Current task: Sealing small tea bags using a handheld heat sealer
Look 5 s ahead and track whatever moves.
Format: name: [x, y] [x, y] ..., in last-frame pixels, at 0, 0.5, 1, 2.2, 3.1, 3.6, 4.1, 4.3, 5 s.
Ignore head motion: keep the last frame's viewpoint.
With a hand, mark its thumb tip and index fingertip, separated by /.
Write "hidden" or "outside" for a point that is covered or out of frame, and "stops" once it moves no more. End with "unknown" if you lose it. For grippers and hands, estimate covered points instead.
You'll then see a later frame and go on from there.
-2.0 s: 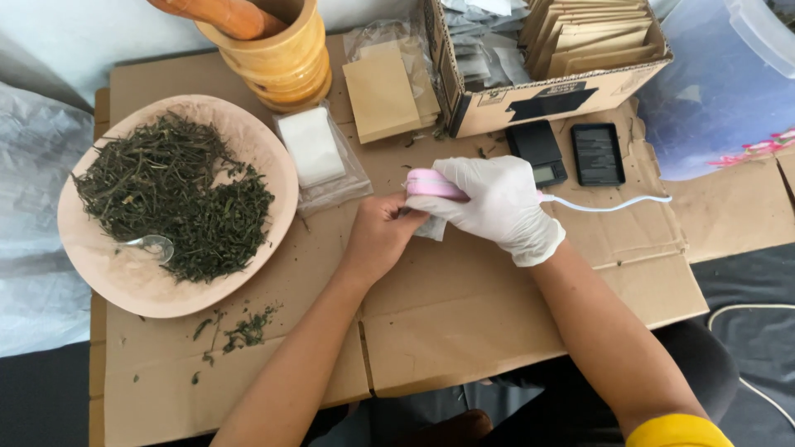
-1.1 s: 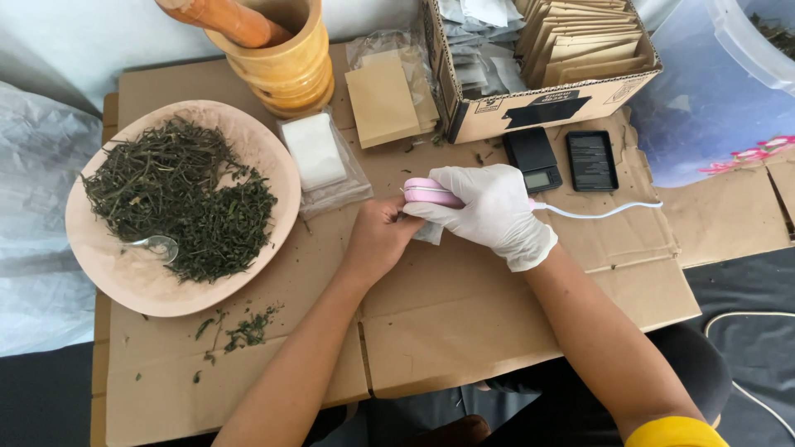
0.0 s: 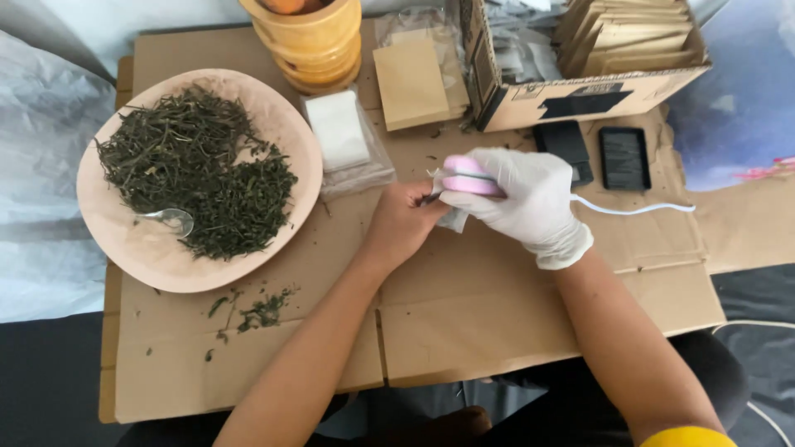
pink handheld heat sealer: [487, 181] [481, 184] [513, 165] [513, 157] [480, 178] [487, 183] [497, 170] [501, 152] [477, 171]
filled white tea bag: [452, 211] [452, 216] [447, 198] [455, 205] [455, 214] [458, 219] [468, 210] [461, 199] [456, 210]
left hand: [455, 197]/[459, 206] [455, 200]/[460, 207] [463, 193]/[447, 222] [467, 200]/[465, 210] [461, 202]/[459, 222] [463, 203]/[456, 220] [480, 200]/[478, 219] [475, 194]/[474, 210] [469, 194]/[459, 217]
right hand: [445, 194]/[465, 170] [445, 193]/[463, 175] [461, 180]/[483, 139] [465, 162]/[489, 139] [443, 182]/[461, 163] [444, 204]/[458, 171] [452, 184]/[465, 167] [460, 167]/[469, 147] [436, 185]/[454, 170]

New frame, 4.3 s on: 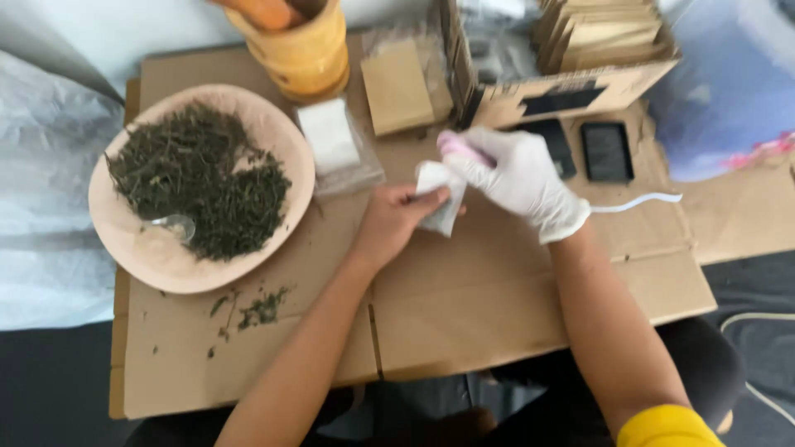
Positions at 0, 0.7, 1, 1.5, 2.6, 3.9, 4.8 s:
pink handheld heat sealer: [475, 154] [455, 171] [466, 169] [465, 176] [484, 187] stops
filled white tea bag: [440, 199] [436, 210] [443, 211] [451, 251] [427, 243] stops
brown kraft paper pouch: [397, 88] [397, 88] [397, 88] [397, 88] [406, 127] [415, 149] [415, 148]
left hand: [455, 195]/[454, 209] [450, 196]/[441, 216] [459, 195]/[453, 218] [451, 252]/[438, 262] [447, 154]/[382, 79] [426, 149]/[410, 96] [412, 146]/[404, 93]
right hand: [442, 170]/[451, 152] [421, 189]/[438, 174] [433, 178]/[451, 163] [420, 190]/[449, 156] [419, 139]/[429, 137] [404, 155]/[431, 129] [398, 160]/[422, 140]

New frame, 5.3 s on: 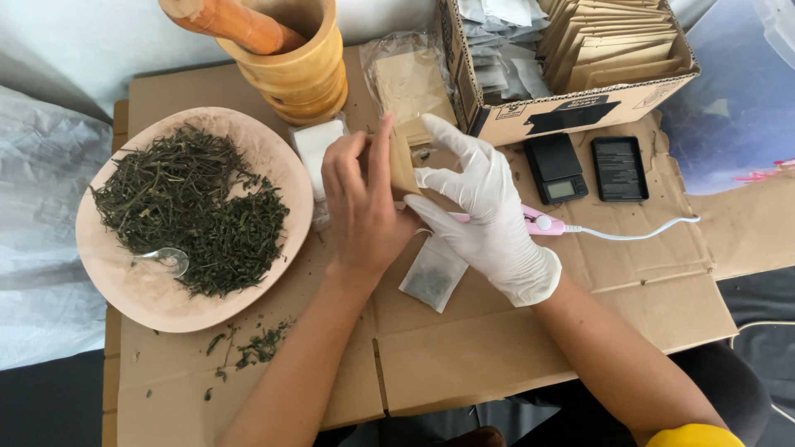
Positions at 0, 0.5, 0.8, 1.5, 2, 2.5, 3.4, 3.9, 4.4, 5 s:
filled white tea bag: [434, 273] [434, 273] [434, 273] [434, 273] [434, 273] [434, 273] [436, 271] [422, 238] [462, 133] [445, 162]
brown kraft paper pouch: [402, 165] [414, 166] [403, 174] [405, 204] [406, 210] [412, 210] [359, 167] [367, 169] [381, 170] [387, 169]
left hand: [410, 163]/[391, 114] [420, 181]/[398, 111] [425, 193]/[392, 110] [413, 235]/[422, 161] [418, 245]/[422, 168] [415, 244]/[430, 173] [383, 164]/[351, 132] [394, 162]/[352, 118] [402, 174]/[371, 130] [404, 169]/[376, 126]
right hand: [401, 189]/[411, 180] [405, 198]/[426, 164] [399, 215]/[426, 193] [436, 202]/[433, 203] [431, 222]/[430, 226] [448, 214]/[437, 213] [435, 262]/[460, 241] [430, 236]/[434, 216] [498, 139]/[493, 138] [476, 153]/[470, 152]

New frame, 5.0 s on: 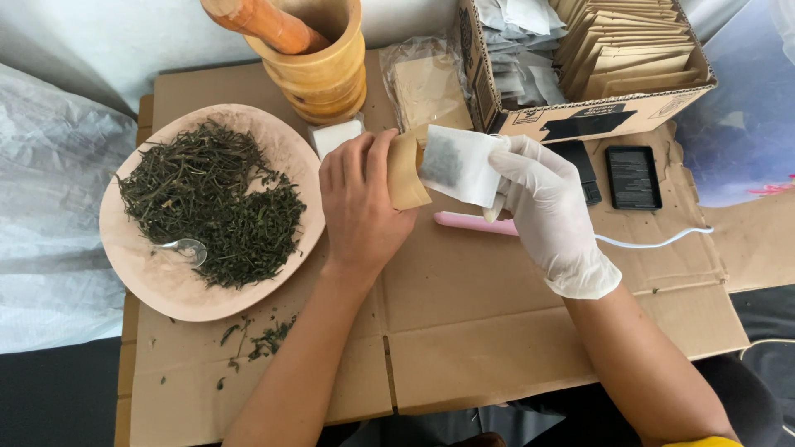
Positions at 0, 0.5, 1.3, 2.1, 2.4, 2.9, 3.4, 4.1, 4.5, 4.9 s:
filled white tea bag: [462, 165] [457, 178] [459, 178] [469, 188] [467, 195] [463, 193] [455, 182] [452, 180] [452, 180] hidden
left hand: [419, 171]/[395, 128] [414, 167]/[398, 123] [404, 165]/[396, 119] [409, 165]/[416, 129] [415, 166]/[426, 132] [405, 166]/[431, 135] [402, 165]/[422, 130] [400, 161]/[421, 128] [404, 162]/[422, 127] [420, 167]/[440, 133]
right hand: [494, 157]/[487, 156] [483, 172]/[480, 175] [491, 170]/[488, 169] [458, 186]/[465, 174] [452, 197]/[461, 177] [461, 197]/[465, 186] [458, 180]/[460, 168] [482, 160]/[450, 156] [493, 153]/[443, 165] [494, 169]/[447, 151]

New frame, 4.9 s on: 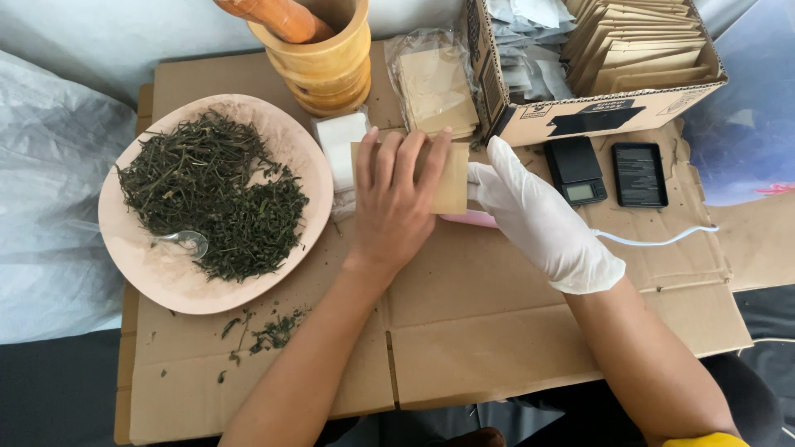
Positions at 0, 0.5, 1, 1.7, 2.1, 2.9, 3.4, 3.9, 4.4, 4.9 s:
brown kraft paper pouch: [414, 178] [421, 184] [417, 174] [428, 194] [430, 189] [425, 209] [438, 216] [440, 225] [439, 238] [446, 207]
left hand: [424, 163]/[445, 129] [431, 171]/[455, 136] [419, 163]/[438, 127] [455, 210]/[443, 151] [442, 209]/[437, 141] [451, 210]/[441, 149] [424, 184]/[426, 176] [422, 191]/[420, 167] [412, 192]/[412, 175] [413, 172]/[391, 128]
right hand: [499, 166]/[451, 147] [499, 167]/[474, 145] [501, 136]/[440, 160] [453, 210]/[455, 168] [440, 213]/[455, 160] [453, 181]/[462, 165] [453, 186]/[460, 166] [450, 186]/[457, 161] [460, 184]/[462, 162] [468, 164]/[462, 142]

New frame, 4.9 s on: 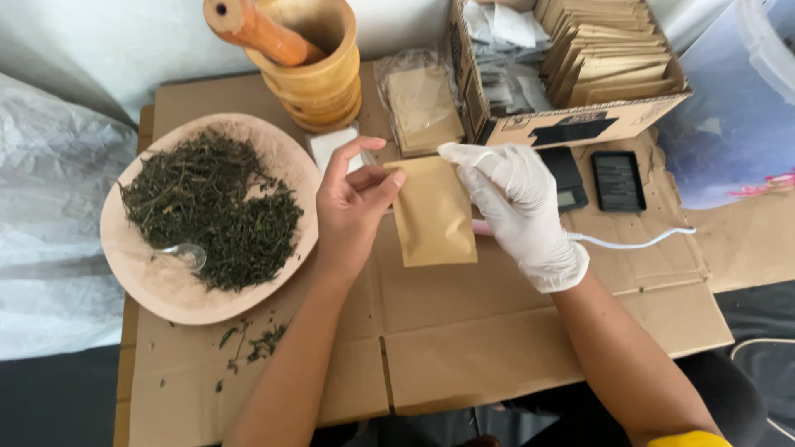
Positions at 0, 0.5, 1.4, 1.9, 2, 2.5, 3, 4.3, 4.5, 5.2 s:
pink handheld heat sealer: [497, 223] [497, 223] [497, 223] [497, 223] [497, 223] [497, 223] [486, 194] [500, 211] [500, 209] [516, 201]
brown kraft paper pouch: [434, 211] [433, 207] [439, 205] [431, 229] [431, 229] [403, 218] [381, 193] [453, 248] [454, 249] [435, 238]
left hand: [402, 180]/[382, 140] [408, 181]/[403, 157] [421, 189]/[424, 180] [416, 201]/[413, 200] [416, 199]/[414, 195] [389, 190]/[384, 184] [347, 168]/[348, 158] [423, 208]/[428, 212] [422, 209]/[426, 211] [397, 199]/[401, 202]
right hand: [452, 171]/[446, 151] [446, 179]/[448, 157] [447, 180]/[451, 156] [448, 204]/[453, 191] [452, 199]/[456, 188] [463, 190]/[464, 187] [453, 219]/[470, 180] [459, 178]/[481, 213] [466, 176]/[483, 212] [484, 169]/[495, 204]

